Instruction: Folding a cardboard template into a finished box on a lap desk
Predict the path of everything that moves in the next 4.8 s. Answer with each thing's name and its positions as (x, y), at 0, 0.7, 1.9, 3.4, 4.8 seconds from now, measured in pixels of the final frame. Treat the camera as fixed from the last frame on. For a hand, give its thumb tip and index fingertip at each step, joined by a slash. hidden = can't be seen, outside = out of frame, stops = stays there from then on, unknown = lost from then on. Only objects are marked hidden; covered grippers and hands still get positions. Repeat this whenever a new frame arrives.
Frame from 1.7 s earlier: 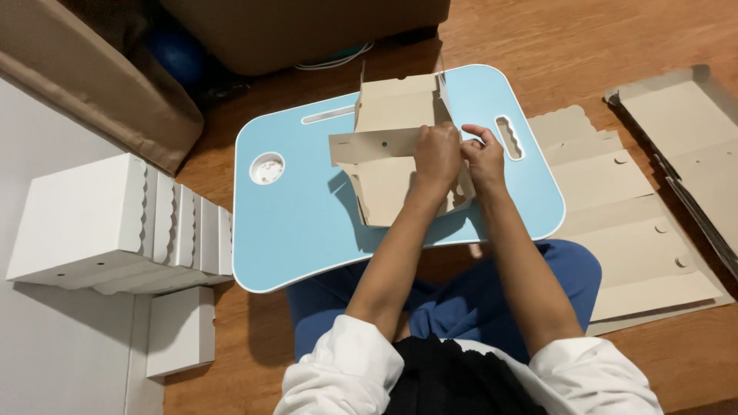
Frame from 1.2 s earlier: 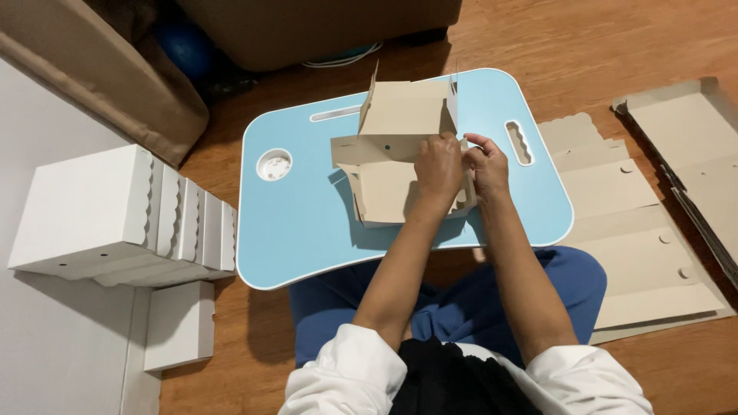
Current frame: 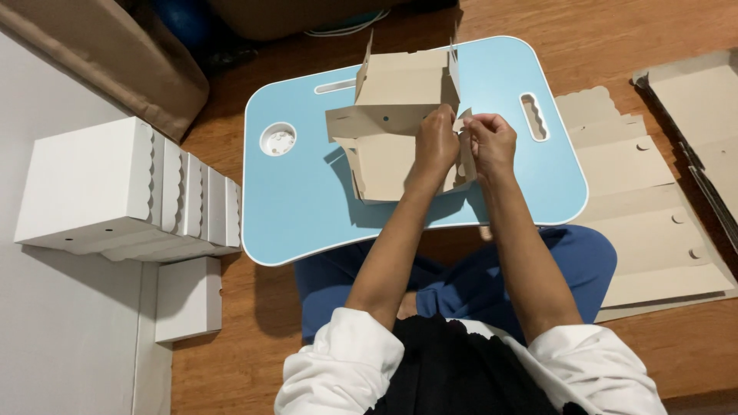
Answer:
white cardboard box: (400, 124) (405, 124) (421, 111) (451, 140) (447, 144)
left hand: (447, 132)/(453, 126) (465, 134)/(469, 126) (352, 136)/(357, 142) (387, 153)/(389, 161) (398, 152)/(388, 164)
right hand: (464, 123)/(470, 117) (466, 118)/(467, 117) (350, 115)/(341, 109) (414, 150)/(404, 124) (405, 160)/(397, 138)

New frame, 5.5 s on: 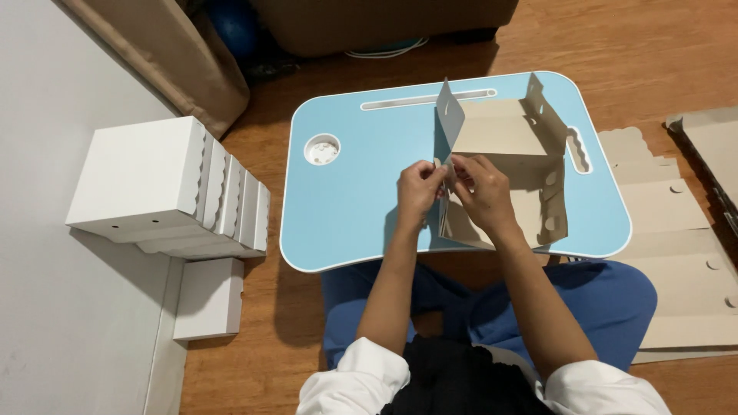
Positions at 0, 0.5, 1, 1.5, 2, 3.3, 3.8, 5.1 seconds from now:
white cardboard box: (503, 167) (504, 164) (498, 159) (485, 160) (474, 162) (486, 189) (488, 185) (476, 170)
left hand: (444, 170)/(439, 179) (436, 167)/(438, 167) (438, 166)/(436, 162) (440, 173)/(421, 140) (417, 130)/(404, 127) (603, 201)/(572, 189) (540, 192)/(553, 184) (516, 197)/(523, 196)
right hand: (453, 177)/(451, 161) (447, 181)/(448, 156) (446, 183)/(444, 144) (567, 139)/(580, 120) (534, 116)/(535, 112) (552, 189)/(570, 155) (567, 180)/(572, 172) (534, 183)/(537, 187)

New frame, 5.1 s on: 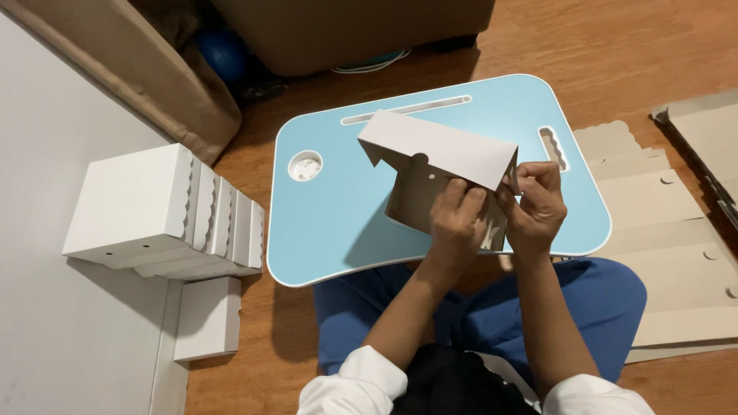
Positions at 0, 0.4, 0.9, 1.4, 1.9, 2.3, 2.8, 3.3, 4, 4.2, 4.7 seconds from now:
white cardboard box: (442, 173) (442, 170) (438, 162) (433, 163) (432, 168) (443, 165) (458, 165) (470, 157) (471, 148) stops
left hand: (480, 197)/(486, 195) (481, 196)/(488, 191) (479, 185)/(483, 183) (481, 184)/(482, 185) (488, 202)/(493, 177) (397, 195)/(377, 180) (389, 149)/(384, 137) (394, 162)/(392, 153) (412, 164)/(408, 162) (415, 161)/(411, 163) (418, 159)/(414, 159)
right hand: (497, 181)/(500, 186) (495, 178)/(497, 183) (494, 176)/(500, 174) (486, 179)/(493, 176) (489, 180)/(501, 175) (536, 155)/(531, 158) (380, 155)/(397, 136) (420, 158)/(420, 156) (427, 157)/(431, 161) (428, 156)/(432, 162) (426, 162)/(424, 159)

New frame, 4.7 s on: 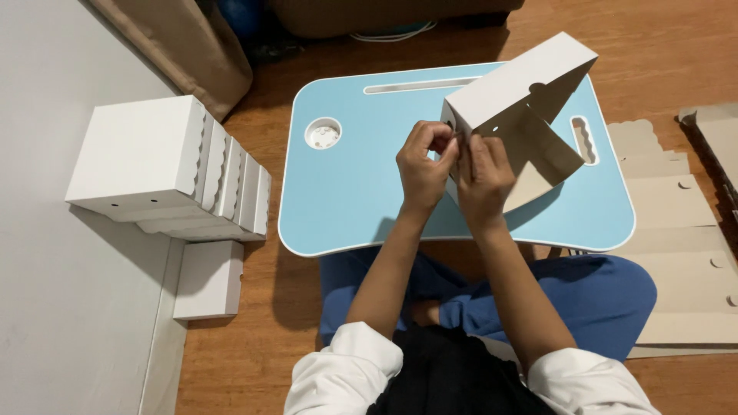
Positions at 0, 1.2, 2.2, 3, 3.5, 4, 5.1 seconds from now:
white cardboard box: (515, 124) (482, 104) (477, 119) (474, 121) (481, 122) (481, 124) (491, 126)
left hand: (457, 135)/(453, 135) (423, 100)/(428, 94) (420, 98)/(422, 77) (388, 83)/(397, 53) (441, 104)/(433, 71) (410, 136)/(409, 132) (427, 170)/(424, 149)
right hand: (465, 140)/(464, 137) (544, 97)/(535, 89) (526, 90)/(521, 73) (517, 106)/(516, 77) (530, 95)/(519, 78) (555, 99)/(544, 90) (469, 151)/(448, 117)

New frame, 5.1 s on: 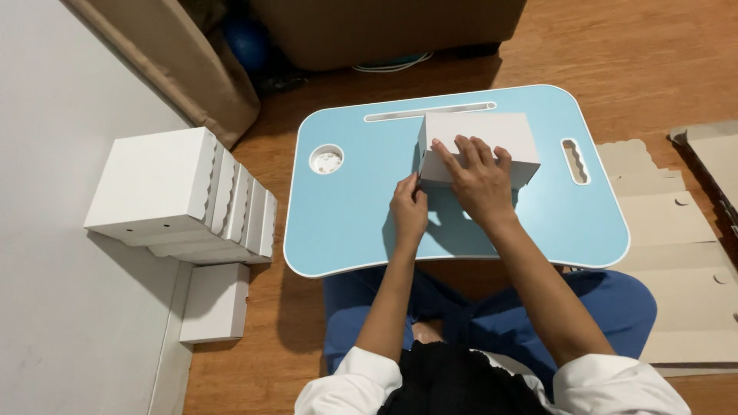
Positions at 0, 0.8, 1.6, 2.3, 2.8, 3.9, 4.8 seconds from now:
left hand: (420, 191)/(417, 171) (434, 189)/(428, 178) (431, 196)/(424, 173) (429, 200)/(430, 177) (427, 177)/(417, 161) (421, 182)/(419, 169) (440, 131)/(421, 135)
right hand: (458, 173)/(435, 143) (444, 184)/(438, 140) (448, 180)/(441, 140) (448, 179)/(437, 143) (455, 172)/(454, 130) (451, 175)/(451, 138) (524, 133)/(530, 134)

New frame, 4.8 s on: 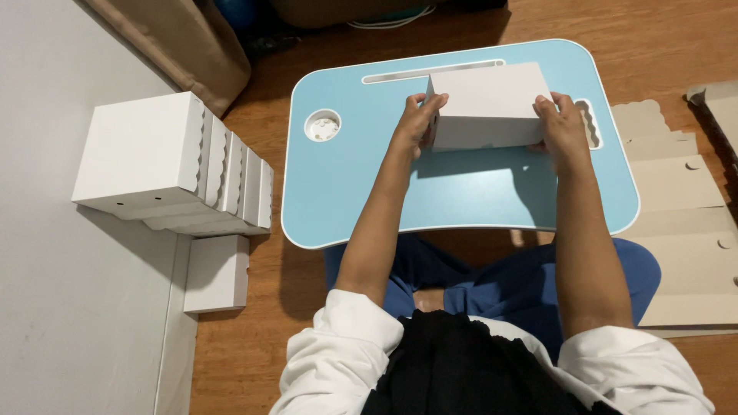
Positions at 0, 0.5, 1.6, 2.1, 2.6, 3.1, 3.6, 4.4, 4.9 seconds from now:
white cardboard box: (489, 108) (490, 106) (509, 106) (508, 106) (508, 111) (511, 113) (507, 112) (499, 111) (499, 109)
left hand: (447, 93)/(425, 98) (450, 94)/(430, 103) (455, 88)/(428, 96) (455, 86)/(428, 92) (455, 90)/(435, 99) (465, 88)/(441, 97) (461, 78)/(440, 95) (449, 88)/(434, 97) (446, 90)/(431, 99)
right hand: (539, 94)/(545, 95) (547, 94)/(552, 99) (457, 159)/(457, 142) (471, 150)/(471, 143) (503, 156)/(504, 152) (585, 100)/(572, 115) (569, 100)/(563, 110) (559, 100)/(560, 108) (557, 99)/(557, 103)

